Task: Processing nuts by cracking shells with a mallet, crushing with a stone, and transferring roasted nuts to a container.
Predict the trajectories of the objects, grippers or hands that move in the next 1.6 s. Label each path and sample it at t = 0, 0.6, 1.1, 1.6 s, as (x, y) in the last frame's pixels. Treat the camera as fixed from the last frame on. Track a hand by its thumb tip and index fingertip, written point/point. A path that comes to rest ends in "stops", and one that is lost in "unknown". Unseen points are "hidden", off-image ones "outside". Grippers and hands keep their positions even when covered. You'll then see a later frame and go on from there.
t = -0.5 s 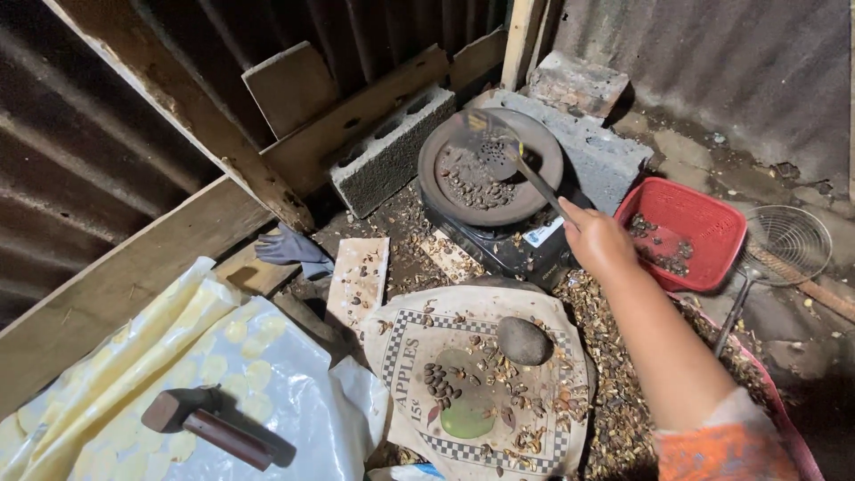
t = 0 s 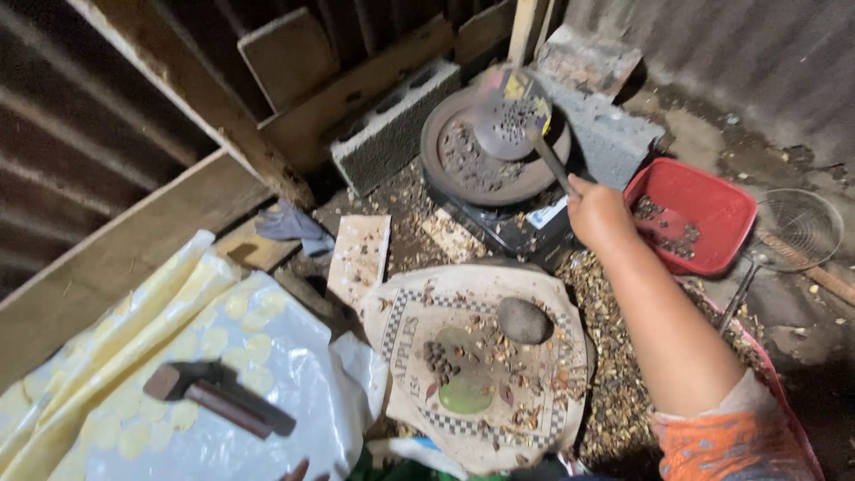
metal slotted skimmer with wooden handle: (530, 134) (512, 168) stops
round grey stone: (524, 321) (524, 321) (516, 315) (512, 334)
right hand: (572, 204)/(568, 183) (452, 349)/(447, 336) (508, 340)/(507, 309) (507, 343)/(508, 312)

